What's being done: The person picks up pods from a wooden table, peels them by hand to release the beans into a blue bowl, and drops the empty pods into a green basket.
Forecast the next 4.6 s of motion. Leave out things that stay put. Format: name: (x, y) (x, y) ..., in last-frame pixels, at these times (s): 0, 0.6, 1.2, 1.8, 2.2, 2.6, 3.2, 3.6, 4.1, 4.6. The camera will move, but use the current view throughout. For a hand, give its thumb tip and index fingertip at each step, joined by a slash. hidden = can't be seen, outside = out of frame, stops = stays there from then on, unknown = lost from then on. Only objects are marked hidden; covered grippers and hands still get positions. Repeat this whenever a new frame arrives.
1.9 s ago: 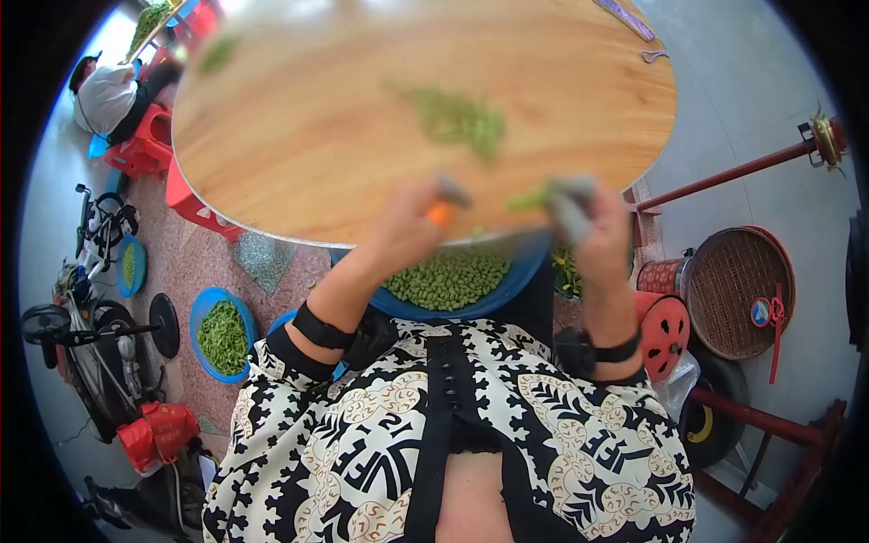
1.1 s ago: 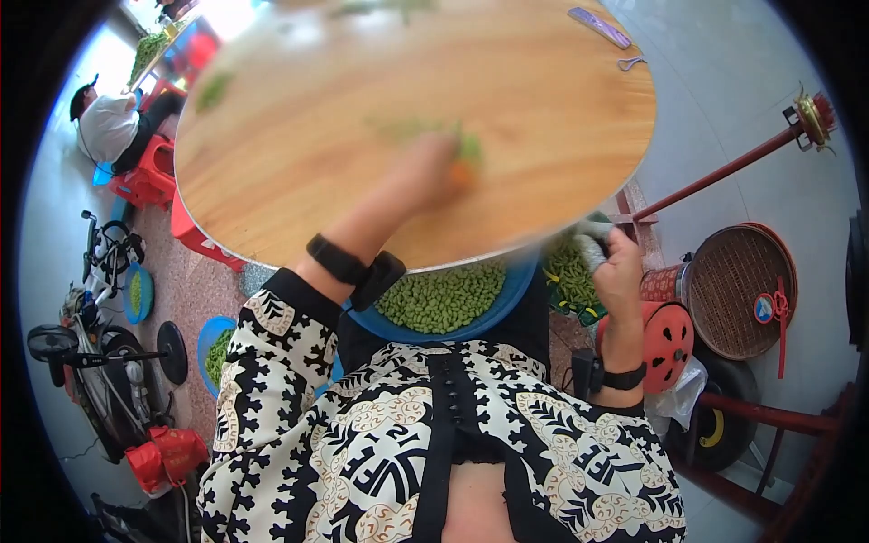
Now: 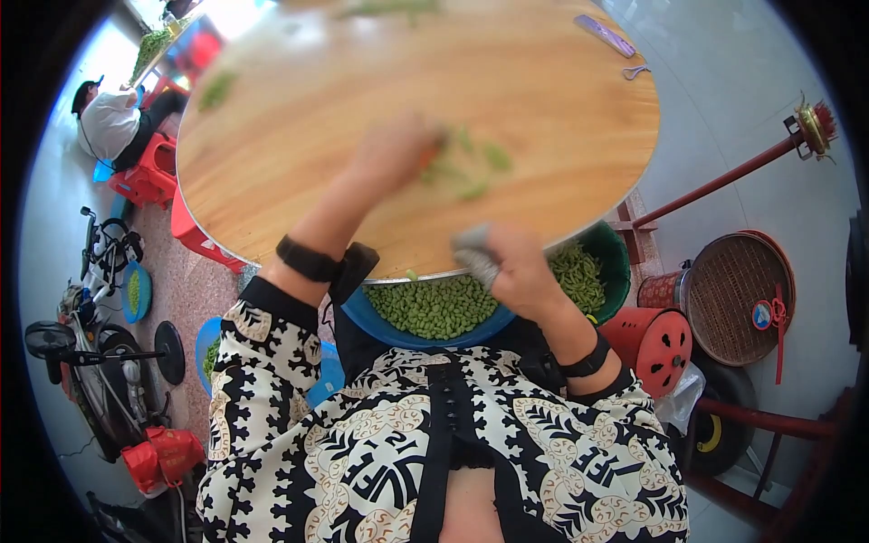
green bean pod: (430, 171) (451, 223) (454, 221) (448, 222) (438, 212) (428, 211) (435, 222) stops
left hand: (429, 154)/(432, 146) (437, 215)/(443, 226) (434, 221)/(438, 226) (443, 243)/(427, 223) (430, 227)/(431, 238) (415, 217)/(425, 235) (431, 237)/(428, 238) (420, 227)/(412, 219) (430, 243)/(427, 231) (435, 238)/(425, 227)
right hand: (469, 264)/(459, 248) (467, 244)/(458, 220) (459, 247)/(454, 223) (460, 234)/(455, 223) (445, 233)/(442, 219) (441, 233)/(436, 221) (455, 218)/(444, 215) (448, 226)/(443, 215) stops

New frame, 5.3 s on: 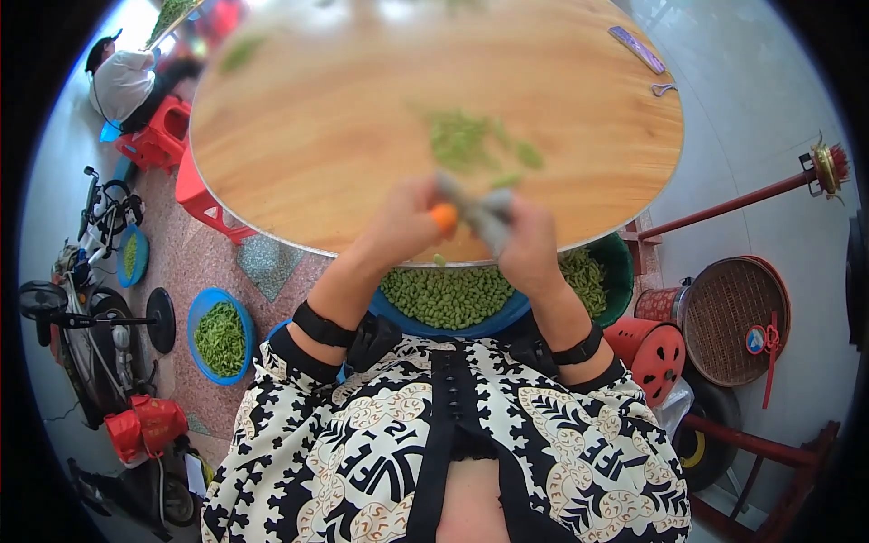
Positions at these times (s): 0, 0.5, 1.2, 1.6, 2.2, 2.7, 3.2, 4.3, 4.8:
green bean pod: (464, 206) (486, 209) (486, 215) (482, 225) (454, 211) (603, 257) hidden hidden hidden
green bean pod: (505, 182) (505, 182) (505, 182) (505, 182) (505, 182) (505, 182) (514, 179) (491, 217) (495, 232)
left hand: (461, 208)/(465, 209) (480, 230)/(475, 222) (475, 236)/(461, 226) (479, 249)/(471, 239) (459, 223)/(466, 221) (451, 297)/(460, 292) (498, 183)/(491, 173) (469, 230)/(468, 214) (479, 245)/(481, 236)
right hand: (476, 219)/(471, 212) (507, 199)/(499, 198) (496, 228)/(488, 223) (487, 237)/(485, 234) (470, 232)/(469, 222) (619, 267)/(620, 253) (593, 247)/(586, 237) (490, 228)/(485, 225) (498, 249)/(489, 238)

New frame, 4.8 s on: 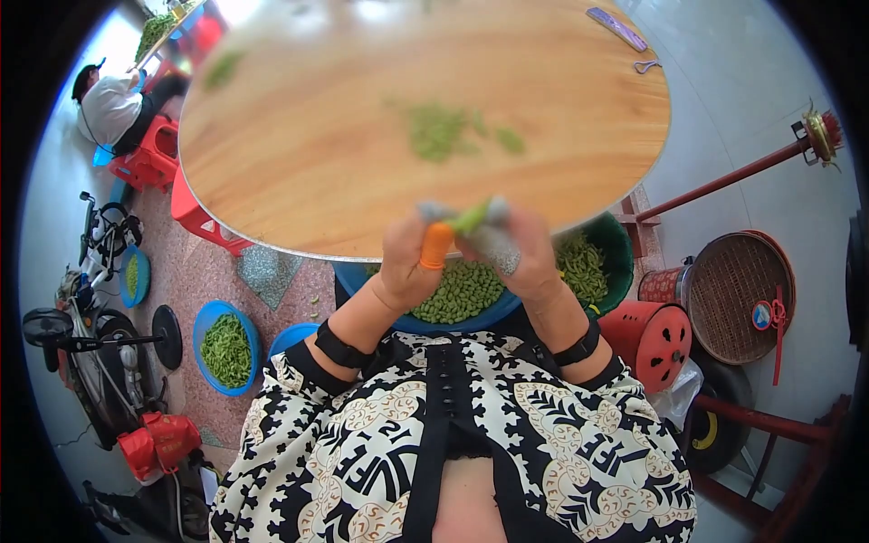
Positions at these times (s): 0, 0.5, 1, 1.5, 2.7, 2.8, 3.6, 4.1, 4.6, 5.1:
green bean pod: (470, 219) (451, 220) (527, 241) hidden hidden hidden hidden hidden hidden hidden
green bean pod: (508, 140) (508, 140) (508, 140) (516, 137) (471, 209) (472, 210) (482, 224) (472, 230) (461, 216) (467, 217)
left hand: (456, 233)/(459, 224) (442, 230)/(445, 228) (447, 281)/(454, 269) (499, 147)/(502, 140) (458, 227)/(459, 215) (457, 228)/(456, 217) (470, 239)/(470, 231) (460, 233)/(455, 236) (461, 231)/(455, 213) (464, 234)/(462, 239)
right hand: (475, 235)/(465, 225) (459, 241)/(454, 243) (535, 249)/(530, 243) (588, 233)/(584, 219) (478, 220)/(469, 221) (477, 221)/(469, 221) (489, 235)/(480, 228) (477, 240)/(472, 240) (471, 228)/(469, 229) (475, 232)/(467, 218)

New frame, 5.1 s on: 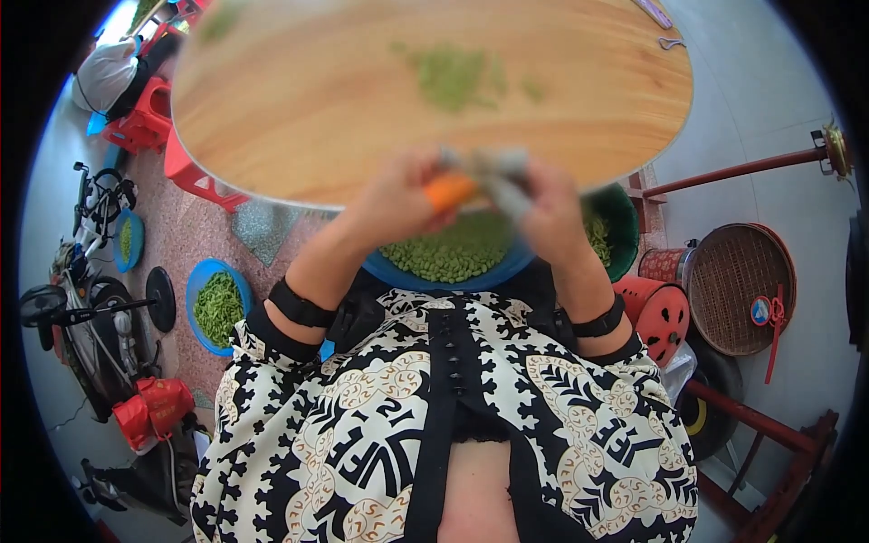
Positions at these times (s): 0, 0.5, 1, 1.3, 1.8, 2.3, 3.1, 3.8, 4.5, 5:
green bean pod: (479, 166) (484, 192) (468, 205) (462, 202) (463, 211) hidden hidden hidden hidden hidden
green bean pod: (532, 90) (532, 90) (532, 90) (532, 90) (532, 90) (532, 90) (530, 93) (450, 151) (450, 166) (459, 169)
left hand: (476, 184)/(473, 190) (477, 205)/(477, 203) (461, 212)/(465, 211) (460, 211)/(461, 202) (449, 217)/(463, 209) (429, 259)/(444, 251) (468, 185)/(480, 174) (437, 158)/(448, 152) (440, 186)/(437, 169) (447, 191)/(442, 177)
right hand: (488, 182)/(480, 166) (489, 210)/(485, 195) (480, 224)/(477, 205) (488, 227)/(482, 204) (486, 220)/(486, 204) (624, 236)/(626, 220) (539, 86)/(544, 87) (491, 156)/(482, 145) (467, 187)/(456, 178) (464, 187)/(458, 182)

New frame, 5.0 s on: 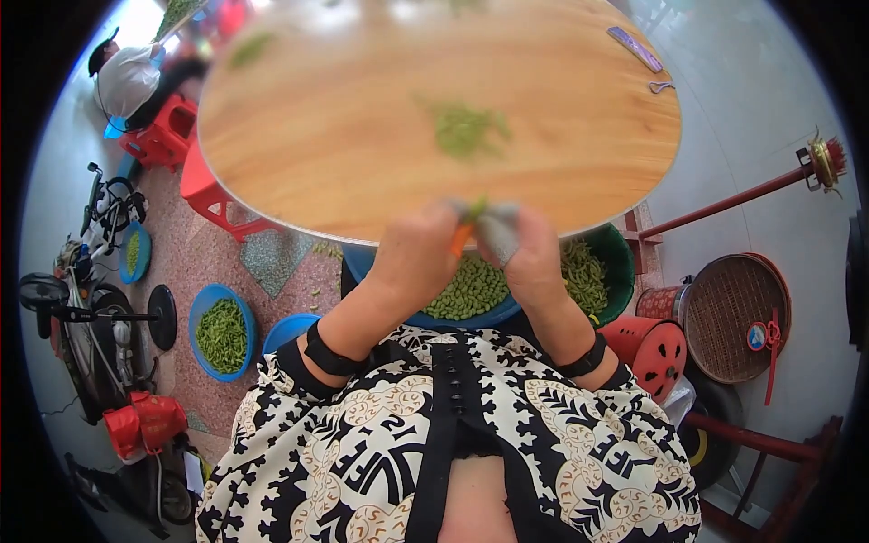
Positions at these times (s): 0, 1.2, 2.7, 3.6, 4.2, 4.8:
green bean pod: hidden hidden hidden (489, 195) (492, 206) (488, 222)
left hand: (466, 227)/(463, 216) (464, 231)/(463, 232) (464, 151)/(456, 140) (469, 197)/(470, 192) (475, 233)/(469, 209) (477, 232)/(469, 230)
right hand: (480, 224)/(475, 220) (483, 232)/(475, 218) (555, 236)/(552, 225) (497, 210)/(487, 205) (493, 216)/(489, 214) (491, 238)/(488, 228)

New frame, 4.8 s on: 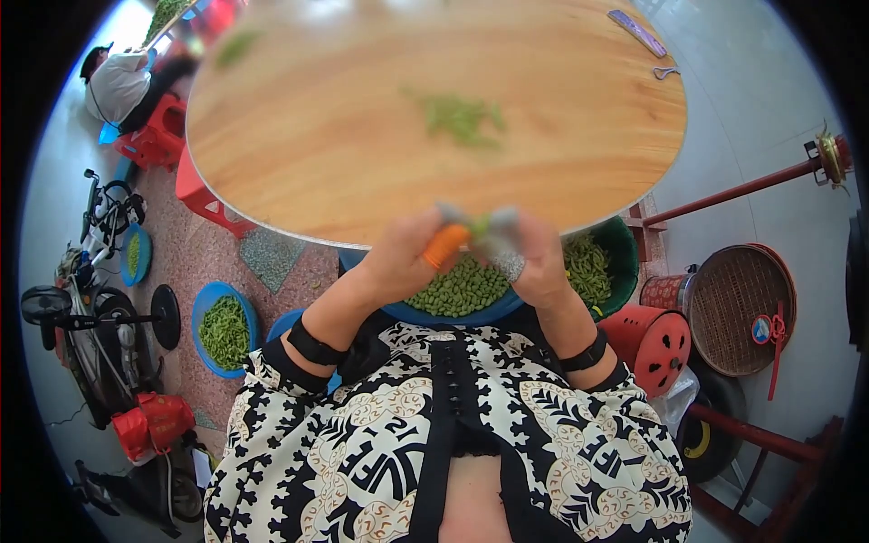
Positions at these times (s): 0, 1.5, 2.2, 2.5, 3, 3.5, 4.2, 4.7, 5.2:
green bean pod: hidden (489, 189) (477, 210) (474, 212) (473, 221) (466, 251) (570, 248) hidden hidden
left hand: (466, 238)/(458, 235) (471, 185)/(472, 188) (461, 210)/(462, 210) (464, 228)/(451, 212) (463, 234)/(458, 245) (453, 253)/(459, 256) (447, 285)/(470, 273) (476, 125)/(465, 117) (438, 180)/(441, 161)
right hand: (481, 244)/(477, 233) (511, 206)/(501, 195) (482, 226)/(477, 215) (484, 218)/(478, 212) (478, 241)/(476, 224) (470, 269)/(467, 258) (583, 257)/(582, 241) (601, 250)/(602, 235) (503, 201)/(492, 189)

